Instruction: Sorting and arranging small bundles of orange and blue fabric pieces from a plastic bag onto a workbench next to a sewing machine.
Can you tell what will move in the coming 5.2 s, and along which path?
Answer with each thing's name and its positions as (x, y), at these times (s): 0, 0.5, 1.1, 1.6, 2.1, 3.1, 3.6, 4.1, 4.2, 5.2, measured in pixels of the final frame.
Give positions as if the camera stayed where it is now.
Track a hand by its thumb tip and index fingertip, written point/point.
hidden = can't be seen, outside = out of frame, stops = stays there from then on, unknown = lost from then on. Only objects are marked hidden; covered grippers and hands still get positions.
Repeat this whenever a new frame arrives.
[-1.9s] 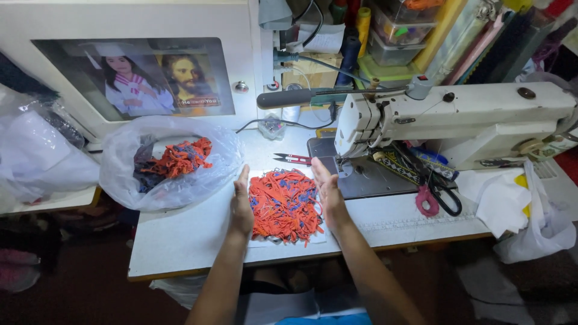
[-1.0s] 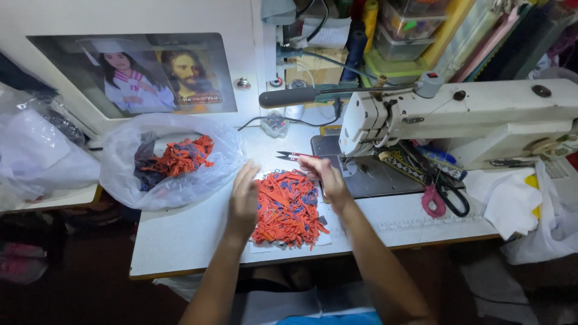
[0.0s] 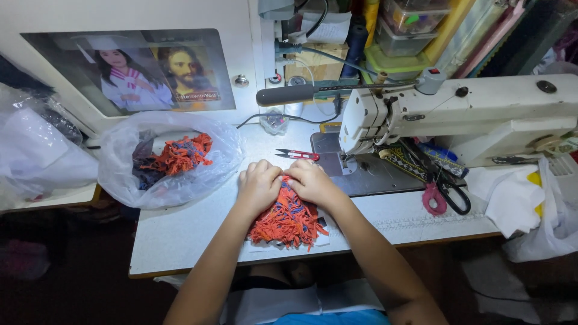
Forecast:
left hand: (281, 180)/(280, 177) (279, 204)/(279, 192) (265, 237)/(263, 218) (268, 244)/(265, 223) (305, 272)/(299, 248) (251, 227)/(239, 211) (257, 216)/(251, 204) (252, 212)/(251, 206) (254, 224)/(251, 217) (248, 225)/(249, 221)
right hand: (288, 181)/(285, 176) (289, 240)/(276, 199) (290, 230)/(281, 219) (282, 237)/(281, 219) (310, 242)/(312, 239) (261, 236)/(269, 238) (263, 222)/(265, 190) (264, 221)/(267, 190) (264, 221)/(267, 190) (273, 214)/(268, 208)

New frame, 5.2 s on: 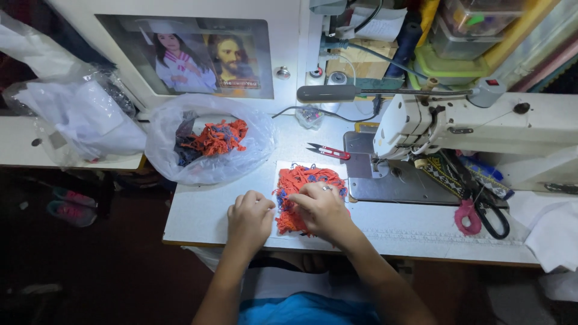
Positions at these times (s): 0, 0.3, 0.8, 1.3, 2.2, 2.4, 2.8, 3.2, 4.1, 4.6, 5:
left hand: (271, 213)/(273, 209) (289, 213)/(281, 209) (275, 214)/(274, 206) (274, 195)/(275, 194) (329, 214)/(329, 190) (332, 217)/(333, 192) (327, 211)/(333, 190) (332, 223)/(332, 194) (338, 221)/(336, 189) (336, 223)/(333, 194) (332, 222)/(333, 193)
right hand: (296, 207)/(292, 201) (296, 206)/(296, 205) (299, 207)/(297, 205) (291, 222)/(293, 214) (342, 243)/(340, 231) (336, 240)/(337, 237) (335, 219)/(337, 221) (356, 218)/(353, 208) (349, 232)/(350, 225) (350, 227)/(353, 220) (346, 212)/(352, 209)

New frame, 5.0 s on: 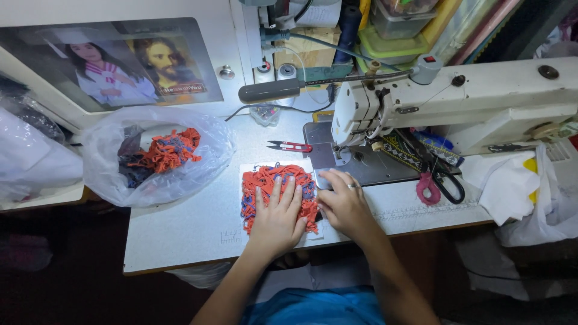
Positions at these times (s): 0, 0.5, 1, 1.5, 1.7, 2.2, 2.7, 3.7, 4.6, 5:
left hand: (304, 218)/(301, 189) (307, 224)/(308, 206) (308, 228)/(310, 211) (308, 228)/(309, 209) (308, 230)/(309, 208) (310, 232)/(309, 211) (314, 222)/(306, 195) (300, 204)/(302, 180) (297, 218)/(291, 207) (296, 215)/(291, 216)
right hand: (316, 205)/(321, 201) (333, 207)/(331, 202) (313, 209)/(314, 208) (318, 219)/(323, 217) (318, 216)/(321, 214) (311, 205)/(315, 205) (315, 189)/(315, 175) (315, 195)/(316, 177) (311, 210)/(315, 209) (305, 214)/(305, 212)

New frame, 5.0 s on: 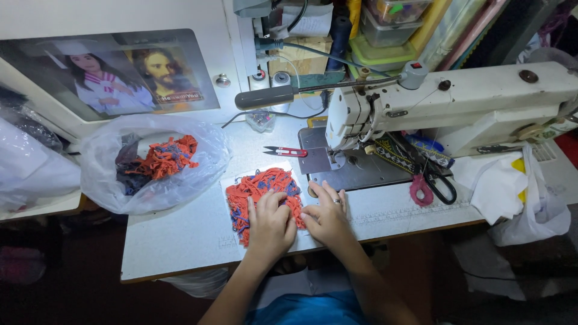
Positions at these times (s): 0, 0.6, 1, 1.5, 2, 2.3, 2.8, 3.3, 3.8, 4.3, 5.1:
left hand: (292, 219)/(288, 219) (296, 220)/(288, 216) (293, 217)/(288, 216) (293, 220)/(288, 217) (299, 221)/(291, 217) (294, 217)/(290, 215) (305, 227)/(299, 214) (292, 213)/(287, 189) (292, 215)/(287, 191) (281, 198)/(278, 180) (271, 178)/(271, 173)
right hand: (302, 217)/(302, 215) (309, 209)/(309, 202) (309, 208)/(309, 209) (302, 210)/(306, 210) (301, 211)/(302, 208) (301, 220)/(297, 216) (311, 215)/(309, 208) (308, 224)/(297, 215) (303, 218)/(296, 199) (313, 200)/(303, 184) (291, 170)/(290, 171)

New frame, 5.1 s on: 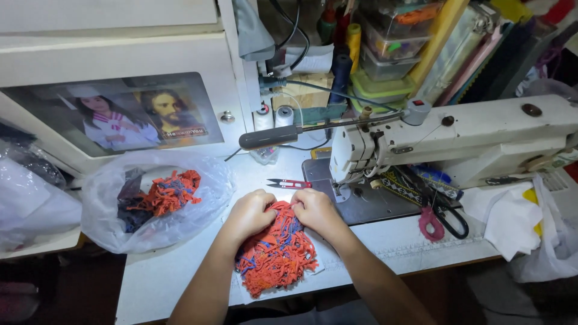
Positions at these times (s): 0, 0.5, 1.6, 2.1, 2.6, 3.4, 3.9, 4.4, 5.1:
left hand: (275, 213)/(275, 208) (282, 213)/(285, 202) (283, 218)/(283, 207) (285, 215)/(284, 206) (284, 216)/(282, 207) (287, 219)/(283, 207) (289, 233)/(284, 205) (288, 230)/(285, 204) (291, 225)/(288, 221)
right hand: (296, 204)/(294, 205) (308, 206)/(295, 190) (308, 208)/(292, 192) (306, 201)/(296, 195) (296, 213)/(297, 212) (306, 210)/(293, 194) (313, 221)/(305, 197) (311, 229)/(302, 203) (299, 226)/(307, 231)

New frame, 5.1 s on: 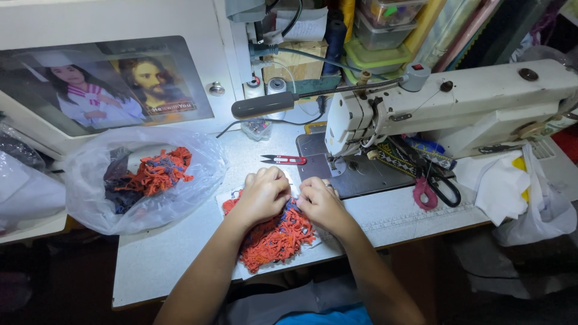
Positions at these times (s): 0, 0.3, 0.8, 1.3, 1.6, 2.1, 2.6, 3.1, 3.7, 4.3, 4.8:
left hand: (288, 200)/(285, 196) (287, 199)/(284, 198) (283, 193)/(288, 190) (292, 196)/(286, 193) (294, 199)/(284, 192) (263, 174)/(266, 169) (272, 183)/(281, 177) (277, 189)/(277, 184) (249, 196)/(251, 188) (263, 194)/(263, 189) (265, 193)/(265, 187)
right hand: (296, 201)/(304, 205) (298, 217)/(301, 217) (303, 228)/(294, 224) (320, 219)/(310, 209) (308, 232)/(302, 218) (310, 220)/(304, 205) (293, 188)/(293, 180) (296, 204)/(294, 202) (291, 197)/(279, 184) (286, 193)/(286, 189) (286, 183)/(282, 178)

